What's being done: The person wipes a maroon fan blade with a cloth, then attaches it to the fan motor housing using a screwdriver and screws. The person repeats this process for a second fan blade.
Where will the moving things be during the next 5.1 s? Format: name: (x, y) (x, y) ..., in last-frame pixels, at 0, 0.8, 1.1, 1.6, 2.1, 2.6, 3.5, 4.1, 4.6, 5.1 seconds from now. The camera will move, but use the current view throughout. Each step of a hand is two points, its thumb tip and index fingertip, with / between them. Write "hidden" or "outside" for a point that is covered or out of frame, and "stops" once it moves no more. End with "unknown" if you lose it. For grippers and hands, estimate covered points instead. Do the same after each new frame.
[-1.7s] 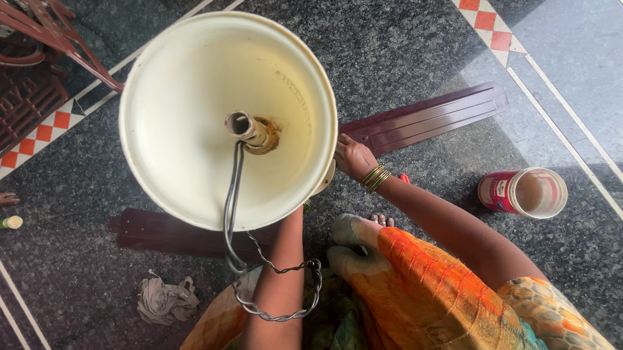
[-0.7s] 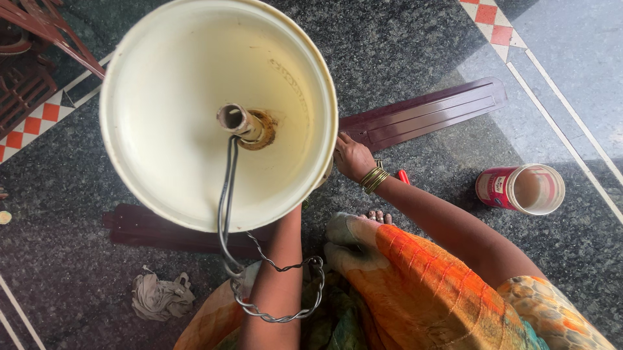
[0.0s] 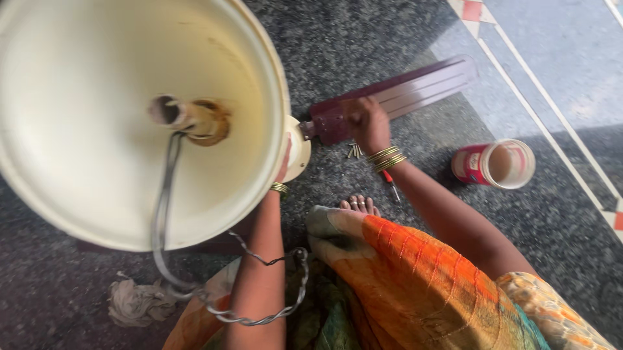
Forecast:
cream ceiling fan motor with downrod and canopy: (190, 126) (199, 114) (202, 116) hidden hidden hidden hidden hidden hidden hidden
small metal screw: (354, 151) (354, 151) (363, 142) (350, 124) hidden hidden hidden hidden hidden hidden
left hand: (296, 147)/(273, 134) (296, 132)/(267, 123) (296, 131)/(266, 122) unknown
right hand: (353, 117)/(353, 109) (371, 141)/(368, 138) (368, 141)/(368, 137) (358, 129)/(353, 123) (325, 128)/(326, 124) (323, 110)/(305, 120) (329, 111)/(310, 120) (322, 116)/(310, 117) (317, 126)/(309, 128) (326, 125)/(310, 136)

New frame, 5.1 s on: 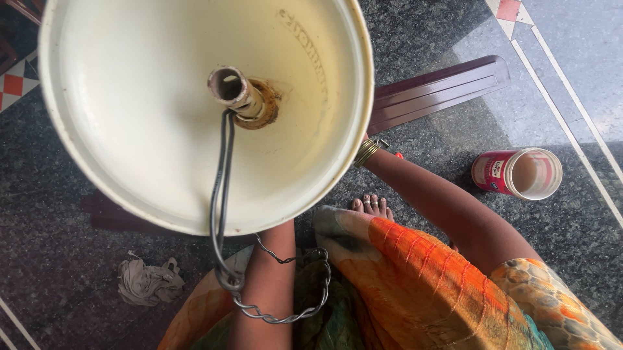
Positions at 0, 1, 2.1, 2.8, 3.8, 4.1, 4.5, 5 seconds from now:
red-handled screwdriver: (400, 157) (400, 157) (400, 157) (400, 157) (622, 157) (442, 171) (345, 129) (329, 103)
right hand: (341, 119)/(324, 130) (340, 115)/(328, 117) (334, 127)/(337, 125) (418, 156)/(425, 158) (622, 206)/outside (442, 224)/(448, 205) (348, 136)/(352, 129) (329, 112)/(342, 103)

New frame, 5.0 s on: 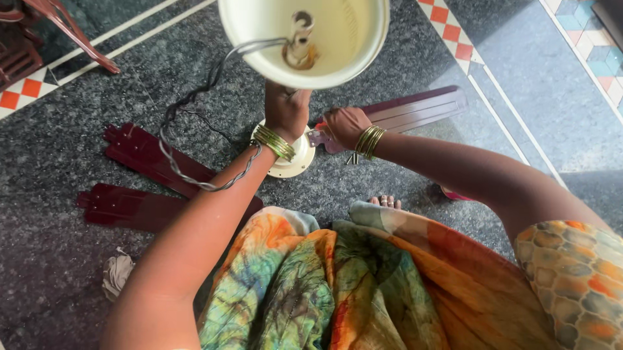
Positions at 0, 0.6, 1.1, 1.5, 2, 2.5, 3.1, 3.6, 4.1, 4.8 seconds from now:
cream ceiling fan motor with downrod and canopy: (297, 73) (285, 87) (288, 103) (285, 99) (294, 98) (308, 109) (288, 107) (292, 107) (286, 103) (290, 100)
left hand: (311, 80)/(313, 73) (317, 69)/(317, 59) (322, 97)/(327, 88) (320, 98)/(330, 86) (327, 101)/(337, 90) (327, 103)/(336, 94) (330, 91)/(336, 83) (332, 96)/(340, 88) (337, 95)/(342, 86) (337, 95)/(341, 83)
right hand: (323, 131)/(333, 124) (330, 129)/(325, 116) (328, 129)/(338, 117) (326, 132)/(331, 119) (331, 130)/(332, 123) (320, 120)/(323, 116) (321, 128)/(334, 125) (318, 127)/(320, 123) (331, 136)/(332, 131) (332, 135)/(335, 129)

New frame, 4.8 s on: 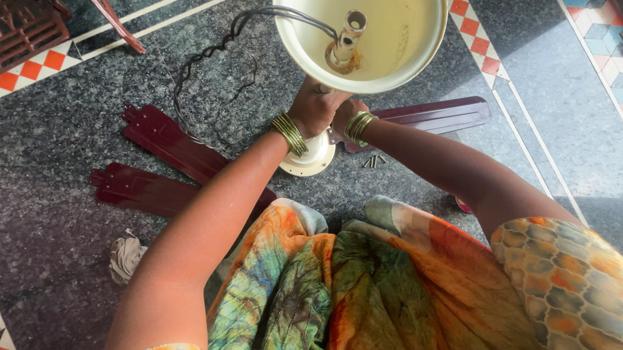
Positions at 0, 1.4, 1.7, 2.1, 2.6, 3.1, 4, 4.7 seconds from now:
left hand: (355, 89)/(360, 78) (354, 93)/(362, 86) (355, 94)/(363, 87) (354, 100)/(365, 91) (350, 93)/(359, 87) (354, 96)/(361, 88) (351, 94)/(358, 87) (340, 102)/(353, 93)
right hand: (341, 132)/(344, 126) (341, 129)/(341, 123) (341, 121)/(342, 115) (340, 120)/(342, 119) (339, 120)/(338, 117) (351, 133)/(351, 129) (347, 126)/(347, 119) (352, 146)/(350, 130)

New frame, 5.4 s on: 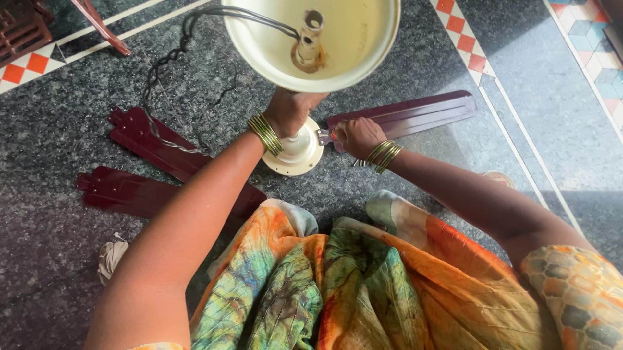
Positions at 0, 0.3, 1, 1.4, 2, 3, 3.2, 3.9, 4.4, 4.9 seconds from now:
cream ceiling fan motor with downrod and canopy: (305, 78) (306, 81) (312, 81) (312, 81) (318, 85) (319, 120) (319, 120) (319, 120) (319, 120) (344, 105)
left hand: (320, 96)/(334, 88) (315, 100)/(334, 90) (323, 99)/(339, 91) (324, 100)/(341, 90) (329, 104)/(344, 95) (361, 296)/(358, 292) (368, 296)/(360, 278) (194, 323)/(133, 287) (250, 258)/(151, 227) (381, 120)/(358, 80)
right hand: (337, 134)/(339, 132) (341, 139)/(337, 127) (339, 142)/(333, 133) (338, 142)/(333, 134) (336, 139)/(338, 133) (332, 142)/(341, 140) (330, 134)/(335, 132) (348, 154)/(351, 156) (325, 145)/(327, 146) (333, 144)/(335, 143)

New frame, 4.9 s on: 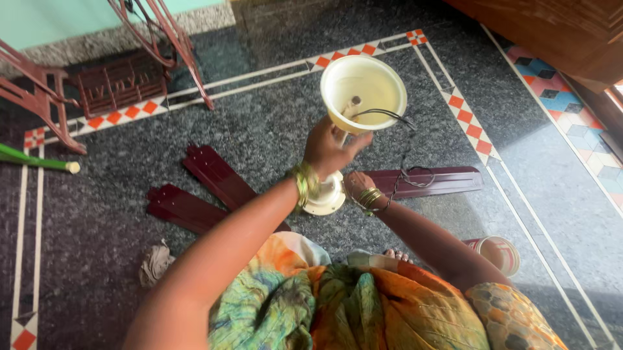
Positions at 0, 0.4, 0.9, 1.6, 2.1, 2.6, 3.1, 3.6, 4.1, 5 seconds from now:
cream ceiling fan motor with downrod and canopy: (343, 128) (329, 136) (326, 129) (329, 128) (327, 125) (328, 125) (324, 123) stops
left hand: (366, 141)/(355, 120) (341, 132)/(343, 118) (341, 128)/(344, 117) (343, 129)/(348, 118) (347, 126)/(347, 111) (347, 126)/(349, 114) (345, 125)/(347, 113) (344, 125)/(347, 115) (328, 126)/(312, 117) (347, 136)/(308, 98)
right hand: (348, 188)/(350, 188) (353, 185)/(352, 181) (347, 187)/(352, 182) (359, 191)/(358, 182) (353, 180)/(353, 178) (351, 184)/(353, 177) (354, 180)/(349, 167) stops

